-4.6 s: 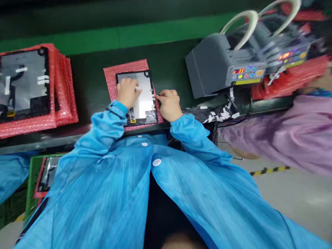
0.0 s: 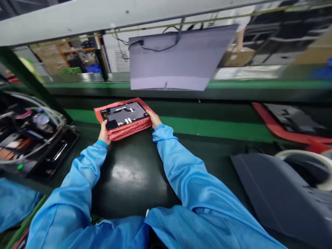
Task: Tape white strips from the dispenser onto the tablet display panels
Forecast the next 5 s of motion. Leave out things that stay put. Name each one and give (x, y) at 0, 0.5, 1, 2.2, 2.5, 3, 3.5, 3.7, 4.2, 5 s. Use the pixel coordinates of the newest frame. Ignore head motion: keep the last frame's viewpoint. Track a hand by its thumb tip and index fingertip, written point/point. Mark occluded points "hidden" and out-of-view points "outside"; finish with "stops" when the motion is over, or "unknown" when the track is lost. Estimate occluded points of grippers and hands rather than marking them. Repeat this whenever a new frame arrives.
tablet display panel: (123, 115) (136, 101) (113, 99) stops
pink bubble wrap sleeve: (122, 115) (137, 101) (115, 100) stops
stack of panels in pink bubble wrap: (124, 122) (136, 107) (115, 105) stops
tablet display panel: (295, 119) (295, 119) (295, 119) (203, 114) (205, 107) (169, 175) (167, 176) (164, 172) (166, 170) (166, 170)
pink bubble wrap sleeve: (288, 126) (288, 126) (272, 116) (198, 116) (191, 125) (166, 179) (163, 179) (161, 177) (168, 179) (165, 171)
white tape strip: hidden hidden hidden hidden hidden hidden hidden hidden outside (167, 157)
left hand: (107, 119)/(113, 118) (124, 97)/(127, 99) (141, 113)/(139, 113) (181, 123)/(182, 119) (175, 126)/(176, 122) (145, 190)/(148, 184) (141, 195)/(144, 184) (141, 194)/(144, 185) (145, 203)/(144, 193) (164, 176)/(164, 162)
right hand: (145, 110)/(145, 111) (157, 105)/(160, 113) (243, 127)/(239, 123) (222, 108)/(218, 115) (220, 106)/(222, 109) (194, 177)/(193, 179) (187, 180)/(187, 182) (186, 179)/(186, 180) outside (170, 157)/(173, 161)

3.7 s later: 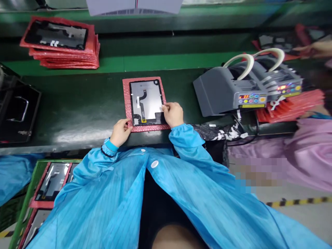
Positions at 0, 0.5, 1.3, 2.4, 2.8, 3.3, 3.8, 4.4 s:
white tape strip: hidden (244, 112) (147, 93) (146, 92) (146, 92) (146, 92) (146, 92) hidden
white tape strip: hidden hidden hidden hidden (246, 112) (268, 112) (245, 99) (186, 87)
white tape strip: hidden hidden hidden hidden hidden (245, 112) (212, 108) (173, 101)
left hand: (130, 127)/(132, 121) (135, 129)/(133, 124) (147, 107)/(146, 99) (146, 101)/(145, 91) (166, 109)/(165, 101) (170, 107)/(169, 101) (193, 107)/(187, 103) (172, 100)/(165, 103)
right hand: (164, 105)/(163, 106) (248, 115)/(237, 120) (150, 93)/(152, 95) (213, 102)/(206, 112) (257, 111)/(246, 120) (262, 110)/(256, 117) (219, 109)/(238, 109) (174, 100)/(184, 92)

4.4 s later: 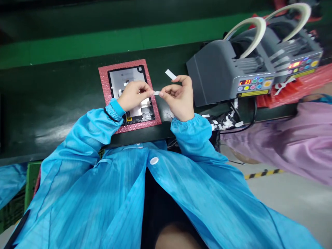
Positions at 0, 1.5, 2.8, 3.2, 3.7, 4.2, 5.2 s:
tablet display panel: (131, 95) (131, 95) (131, 95) (131, 95) (131, 95) (128, 98) (47, 110)
pink bubble wrap sleeve: (130, 96) (130, 96) (130, 96) (130, 96) (130, 96) (128, 98) (49, 110)
white tape strip: (170, 74) (158, 79) (148, 91) (148, 91) (64, 105) stops
white tape strip: (157, 93) (149, 95) (64, 109) stops
left hand: (156, 92)/(149, 96) (145, 92)/(140, 91) (146, 88)/(142, 92) (148, 89)/(141, 92) (137, 89)/(134, 86) (103, 101)/(102, 102) (139, 70)/(134, 68)
right hand: (157, 93)/(170, 80) (149, 91)/(159, 84) (146, 89)/(150, 92) (146, 90)/(150, 92) (152, 98)/(147, 94) (149, 101)/(145, 100) (243, 99)/(236, 106)

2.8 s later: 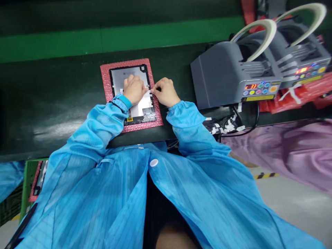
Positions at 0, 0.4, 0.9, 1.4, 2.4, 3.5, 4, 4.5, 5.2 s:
tablet display panel: (133, 95) (133, 95) (133, 95) (129, 98) (48, 106) stops
pink bubble wrap sleeve: (132, 95) (132, 95) (132, 95) (129, 98) (48, 106) stops
tablet display panel: outside outside outside outside outside hidden (171, 37) (141, 101) (141, 97)
pink bubble wrap sleeve: (254, 1) (254, 1) (254, 1) (254, 1) (254, 1) hidden (165, 41) (134, 112) (131, 110)
white tape strip: (150, 91) (150, 91) (64, 102) stops
white tape strip: hidden hidden hidden hidden (245, 103) (255, 115) (254, 118) (209, 102) (139, 87)
left hand: (148, 88)/(143, 92) (150, 89)/(143, 92) (139, 88)/(136, 85) (104, 100)/(103, 101) (142, 70)/(137, 67) unknown
right hand: (148, 89)/(152, 92) (148, 90)/(152, 92) (154, 98)/(149, 94) (150, 101)/(147, 100) (247, 103)/(240, 110) (255, 114)/(248, 118) (254, 120)/(246, 124) (209, 105)/(204, 108) (144, 87)/(142, 89)

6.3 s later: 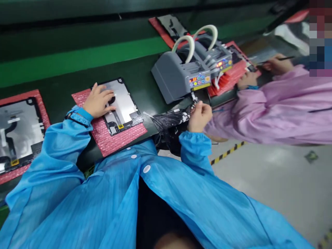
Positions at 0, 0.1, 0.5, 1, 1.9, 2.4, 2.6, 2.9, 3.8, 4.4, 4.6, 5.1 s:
white tape strip: hidden (195, 94) (210, 91) (217, 89) (144, 84) (140, 86) (138, 86) (138, 87) (132, 97) (132, 99) stops
white tape strip: hidden hidden hidden (195, 93) (136, 100) (134, 101) stops
left hand: (118, 106)/(119, 96) (126, 105)/(127, 96) (134, 107)/(135, 100) (138, 107)/(139, 102) (133, 99)/(130, 103) (130, 100)/(128, 103) (130, 101)/(128, 104) (131, 102)/(127, 102) (128, 96)/(128, 99) (128, 98)/(127, 102) (129, 99)/(127, 100) (123, 98)/(118, 96)
right hand: (200, 96)/(191, 105) (202, 92)/(193, 103) (214, 94)/(203, 97) (200, 91)/(207, 91) (134, 99)/(143, 88) (134, 101)/(139, 90) (134, 102)/(138, 91) (133, 99)/(139, 91) (134, 97)/(135, 98) (132, 99)/(134, 100) (133, 99)/(136, 100) (137, 103)/(133, 100)

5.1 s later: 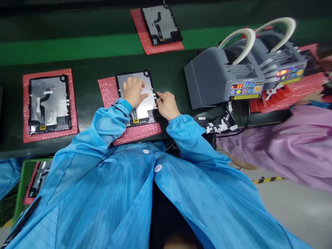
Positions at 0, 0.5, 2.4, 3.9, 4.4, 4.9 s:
pink bubble wrap sleeve: (130, 109) (131, 109) (134, 96) stops
tablet display panel: (161, 25) (161, 25) outside (133, 96) stops
pink bubble wrap sleeve: (156, 31) (156, 31) (119, 24) (133, 98) stops
white tape strip: hidden hidden hidden (229, 102) (144, 83) (134, 84)
left hand: (144, 91)/(140, 88) (119, 102)/(117, 103) (106, 29)/(105, 32) (125, 88)/(126, 89) (129, 96)/(133, 90) (130, 98)/(134, 89)
right hand: (158, 100)/(154, 95) (150, 98)/(152, 95) outside (237, 105)/(227, 112) (147, 83)/(147, 88) (136, 83)/(136, 87)

